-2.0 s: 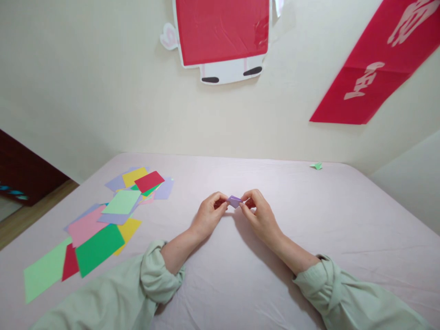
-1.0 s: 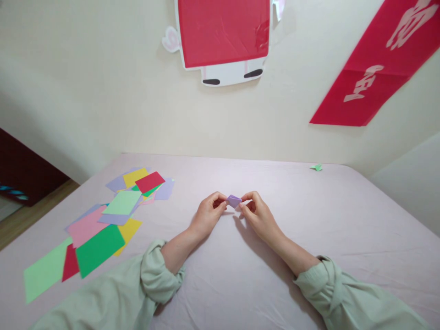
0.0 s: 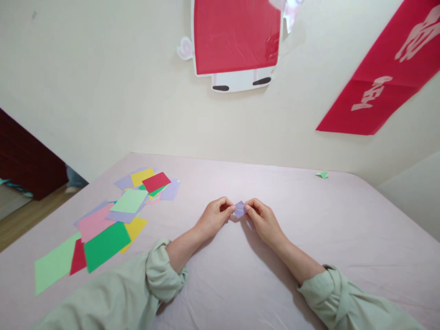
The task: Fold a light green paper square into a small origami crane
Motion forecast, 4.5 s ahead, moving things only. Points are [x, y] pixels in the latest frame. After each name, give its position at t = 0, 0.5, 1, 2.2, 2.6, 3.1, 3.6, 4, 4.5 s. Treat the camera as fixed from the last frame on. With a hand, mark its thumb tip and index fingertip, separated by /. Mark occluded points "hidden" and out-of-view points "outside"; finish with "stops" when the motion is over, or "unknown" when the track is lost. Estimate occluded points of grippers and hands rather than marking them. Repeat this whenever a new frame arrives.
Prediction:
small folded purple origami paper: [239, 209] [237, 208] [237, 208] [231, 211] [229, 215] [232, 213] stops
left hand: [237, 208]/[233, 212] [240, 209]/[234, 213] [234, 204]/[232, 214] [231, 214]/[229, 212] [231, 217]/[230, 214] [228, 223]/[229, 217] [227, 230]/[228, 220] [227, 232]/[230, 219] [227, 227]/[231, 216]
right hand: [245, 206]/[245, 212] [241, 208]/[243, 216] [243, 208]/[249, 218] [241, 222]/[231, 214] [242, 218]/[230, 209] [244, 223]/[233, 217] [241, 227]/[230, 220] [246, 226]/[238, 220] [246, 222]/[239, 212]

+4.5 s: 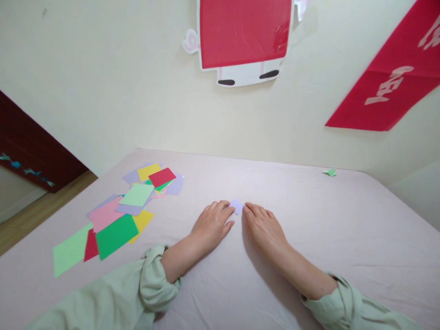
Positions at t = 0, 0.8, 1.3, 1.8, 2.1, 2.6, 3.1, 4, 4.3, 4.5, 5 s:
left hand: [231, 223]/[235, 212] [234, 222]/[238, 212] [233, 220]/[238, 217] [235, 220]/[238, 219] [235, 221]/[238, 220] [235, 226]/[239, 220] [235, 229]/[239, 222] [237, 233]/[241, 218] stops
right hand: [250, 218]/[243, 208] [255, 215]/[243, 208] [252, 213]/[241, 212] [245, 207]/[243, 210] stops

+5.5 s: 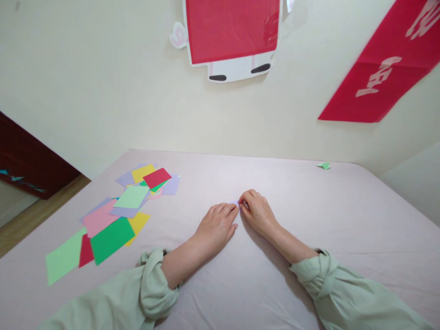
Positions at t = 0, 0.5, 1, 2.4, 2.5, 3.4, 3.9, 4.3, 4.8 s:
left hand: [235, 225]/[240, 210] [232, 227]/[238, 214] [231, 228]/[237, 217] [228, 214]/[234, 207] [228, 214]/[235, 208] [225, 214]/[231, 213] [229, 215]/[233, 216] [233, 214]/[233, 215] [232, 210]/[232, 210]
right hand: [243, 204]/[241, 205] [243, 205]/[240, 204] [248, 202]/[241, 204] [240, 214]/[233, 212] [241, 212]/[236, 211] [242, 213]/[233, 211] [243, 216]/[233, 215] [248, 221]/[237, 218] [248, 219]/[238, 220]

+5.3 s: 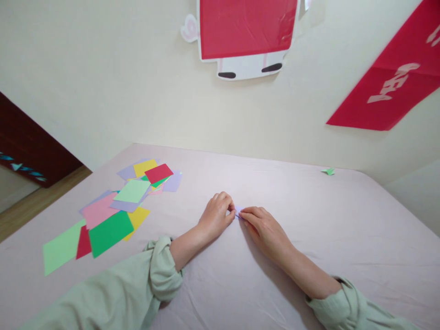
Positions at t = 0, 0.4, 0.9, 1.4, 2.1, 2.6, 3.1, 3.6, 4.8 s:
right hand: [247, 221]/[237, 217] [248, 221]/[239, 218] [248, 220]/[239, 219] [249, 222]/[239, 216] [248, 226]/[239, 223] [248, 225]/[238, 221] [247, 224]/[237, 218] [246, 217]/[237, 215] [242, 208]/[238, 209]

